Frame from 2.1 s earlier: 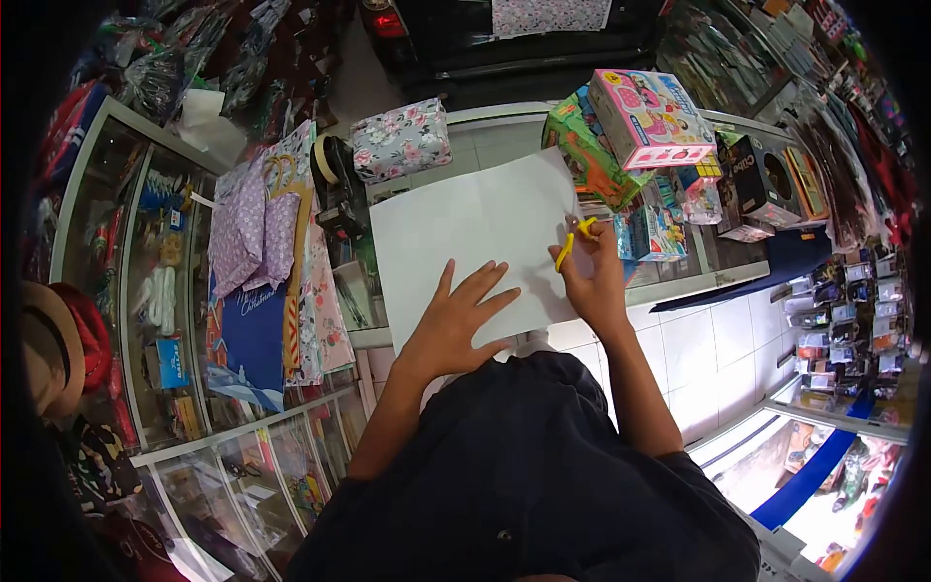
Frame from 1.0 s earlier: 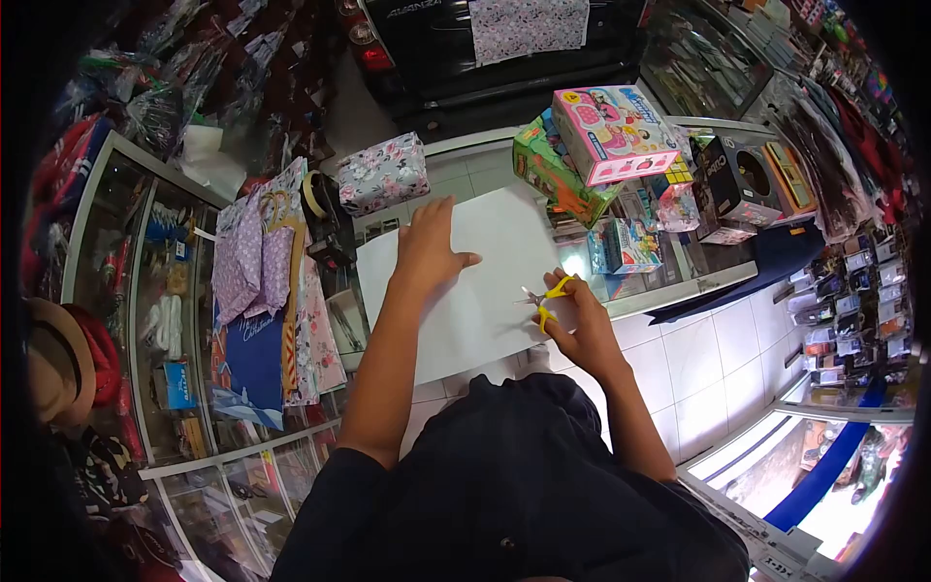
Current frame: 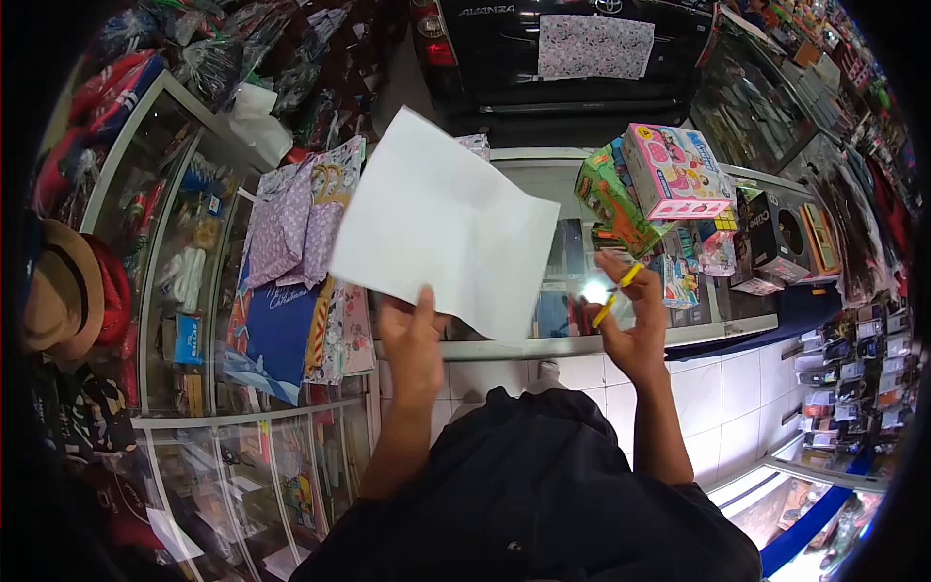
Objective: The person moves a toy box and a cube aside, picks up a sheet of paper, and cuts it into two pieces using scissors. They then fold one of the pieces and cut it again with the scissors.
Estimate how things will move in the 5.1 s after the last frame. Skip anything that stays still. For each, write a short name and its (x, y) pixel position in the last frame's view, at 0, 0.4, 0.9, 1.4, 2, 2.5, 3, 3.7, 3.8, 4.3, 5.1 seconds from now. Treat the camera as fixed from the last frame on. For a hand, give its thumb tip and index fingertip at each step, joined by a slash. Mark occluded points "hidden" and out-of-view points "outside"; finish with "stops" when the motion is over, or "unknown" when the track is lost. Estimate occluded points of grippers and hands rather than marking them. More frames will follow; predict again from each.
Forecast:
white-backed sheet of wrapping paper: (448, 226) (475, 287) (514, 269) (515, 274) (510, 272) stops
yellow-handled scissors: (612, 292) (537, 310) (594, 287) (573, 307) (568, 357) (555, 376) (548, 372) stops
left hand: (428, 284)/(420, 269) (512, 431)/(514, 430) (525, 367)/(534, 299) (522, 369)/(529, 330) (518, 365)/(526, 335) (516, 363)/(526, 334) (517, 361)/(523, 334) (514, 361)/(522, 338) (514, 361)/(522, 340) (512, 362)/(521, 348) (512, 362)/(519, 348)
right hand: (595, 304)/(616, 271) (543, 332)/(554, 292) (581, 311)/(595, 279) (560, 330)/(576, 304) (560, 370)/(570, 390) (556, 383)/(563, 412) (547, 377)/(553, 407) (541, 372)/(547, 403) stops

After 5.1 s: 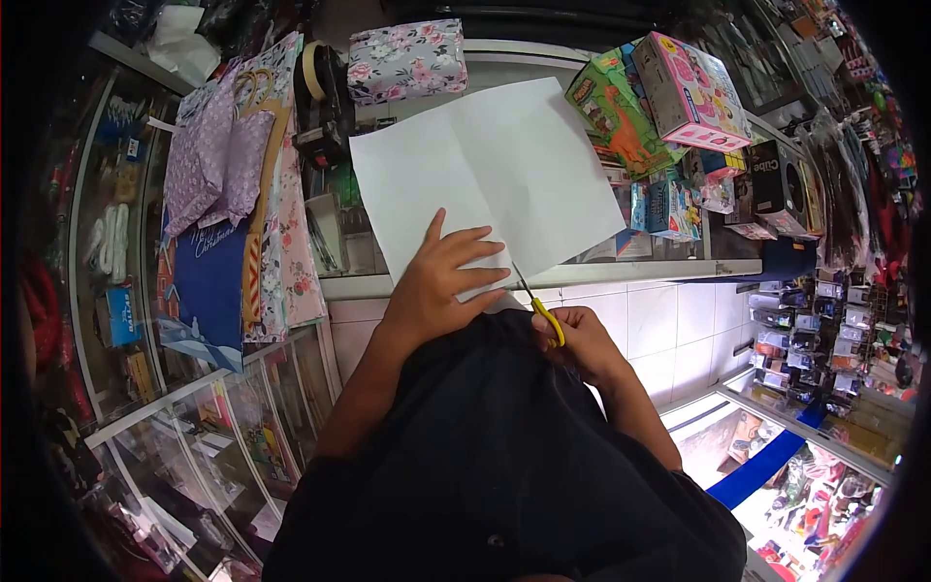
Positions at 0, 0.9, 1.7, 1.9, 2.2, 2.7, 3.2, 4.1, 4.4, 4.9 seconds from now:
yellow-handled scissors: (535, 303) (533, 300) (533, 296) (533, 296) (533, 295) (529, 290) (529, 287) (527, 280) stops
right hand: (528, 317)/(543, 343) (526, 312)/(543, 342) (525, 308)/(544, 339) (524, 308)/(543, 339) (524, 306)/(544, 337) (520, 303)/(539, 334) (521, 300)/(539, 330) (520, 291)/(540, 322) stops

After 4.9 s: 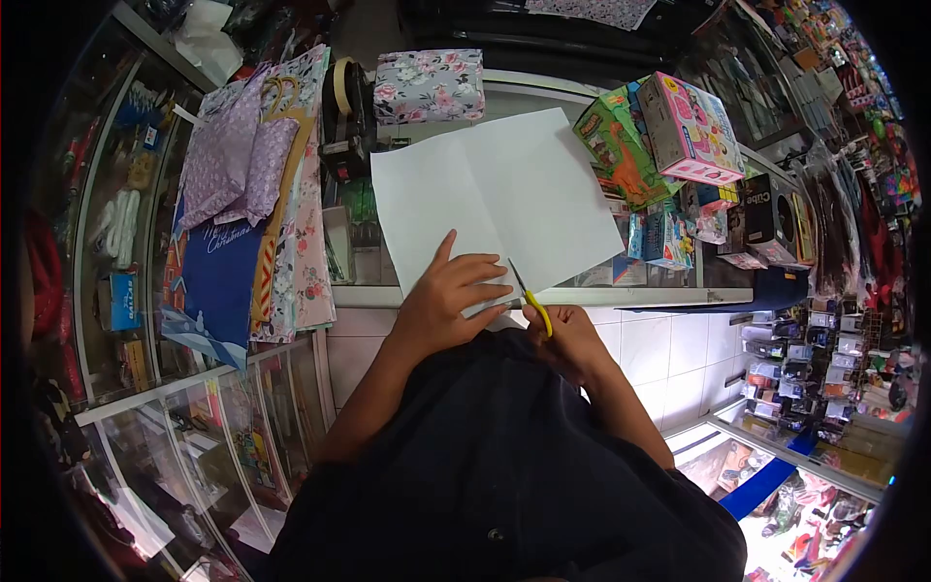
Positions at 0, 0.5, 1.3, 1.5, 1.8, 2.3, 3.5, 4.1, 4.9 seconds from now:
white-backed sheet of wrapping paper: (492, 208) (491, 208) (494, 208) (496, 210) (501, 212) (510, 205) (521, 216) (514, 199) (502, 210)
yellow-handled scissors: (528, 297) (527, 292) (532, 297) (544, 305) (568, 253) (555, 225) (552, 229) (556, 228) (556, 300)
left hand: (497, 308)/(506, 295) (496, 308)/(506, 293) (498, 309)/(506, 293) (503, 311)/(509, 276) (508, 316)/(516, 261) (505, 308)/(514, 262) (519, 335)/(525, 248) (493, 307)/(525, 265) (491, 302)/(497, 269)
right hand: (523, 306)/(541, 336) (520, 301)/(541, 336) (524, 307)/(544, 339) (536, 319)/(556, 345) (553, 273)/(563, 294) (545, 244)/(548, 256) (543, 252)/(547, 257) (550, 248)/(558, 261) (552, 312)/(575, 342)

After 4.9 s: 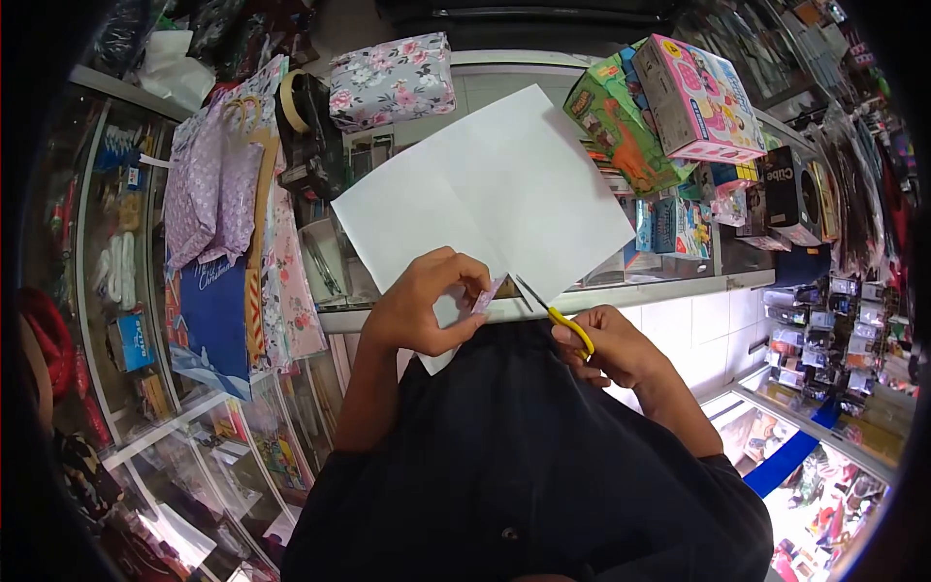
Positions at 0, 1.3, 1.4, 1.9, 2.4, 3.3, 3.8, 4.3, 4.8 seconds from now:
white-backed sheet of wrapping paper: (483, 218) (465, 217) (465, 218) (467, 232) (478, 235) (474, 245) stops
yellow-handled scissors: (553, 313) (529, 298) (528, 300) (527, 308) (527, 315) (523, 322) (525, 326) (523, 320) (520, 317)
left hand: (481, 322)/(483, 287) (487, 335)/(476, 324) (495, 327)/(483, 313) (458, 288)/(473, 262) (475, 249)/(465, 169) (471, 291)/(470, 178) unknown
right hand: (549, 328)/(576, 358) (519, 314)/(545, 349) (519, 315)/(544, 350) (516, 322)/(543, 355) (516, 328)/(537, 356) (513, 334)/(532, 363) (513, 339)/(538, 364) (515, 331)/(542, 360) (508, 331)/(538, 361)

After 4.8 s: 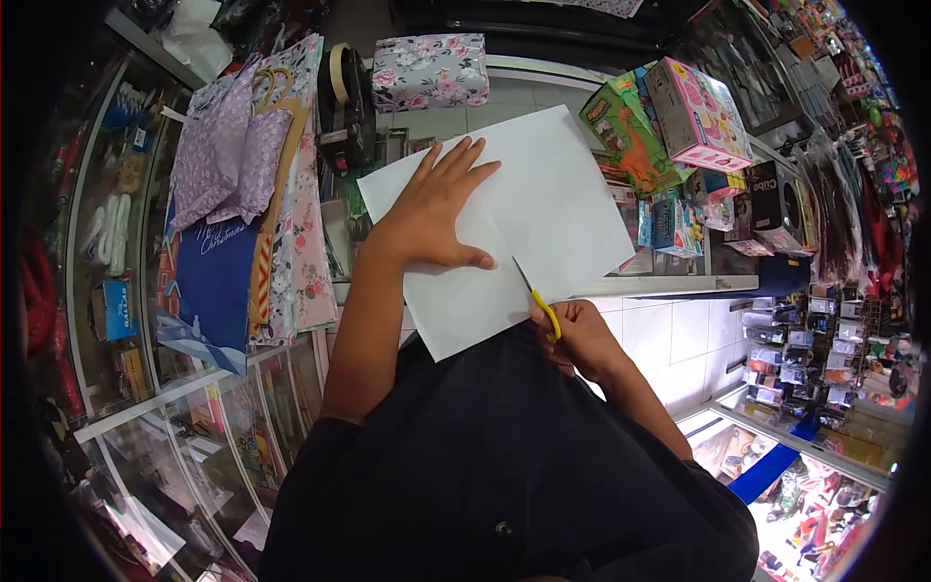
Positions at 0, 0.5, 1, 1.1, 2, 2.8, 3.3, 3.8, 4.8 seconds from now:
right hand: (526, 308)/(552, 339) (532, 307)/(554, 338) (536, 299)/(558, 331) (537, 296)/(561, 331) (536, 301)/(555, 335) (536, 304)/(555, 333) (538, 295)/(562, 329) stops

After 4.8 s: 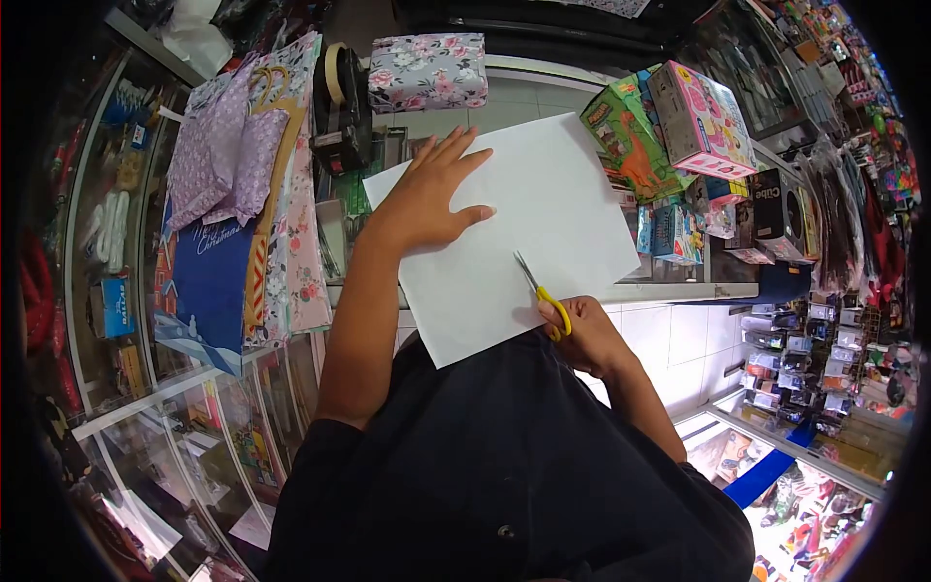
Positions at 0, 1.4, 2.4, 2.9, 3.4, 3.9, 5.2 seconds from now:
left hand: (484, 212)/(489, 150) (499, 324)/(497, 313) (484, 315)/(475, 309) (484, 317)/(473, 309) (495, 320)/(484, 314) (505, 338)/(500, 333) (522, 351)/(517, 342)
right hand: (533, 301)/(561, 335) (533, 295)/(548, 331) (554, 296)/(561, 347) (564, 303)/(567, 350) (566, 301)/(561, 356) (560, 295)/(561, 349) (546, 302)/(575, 331)

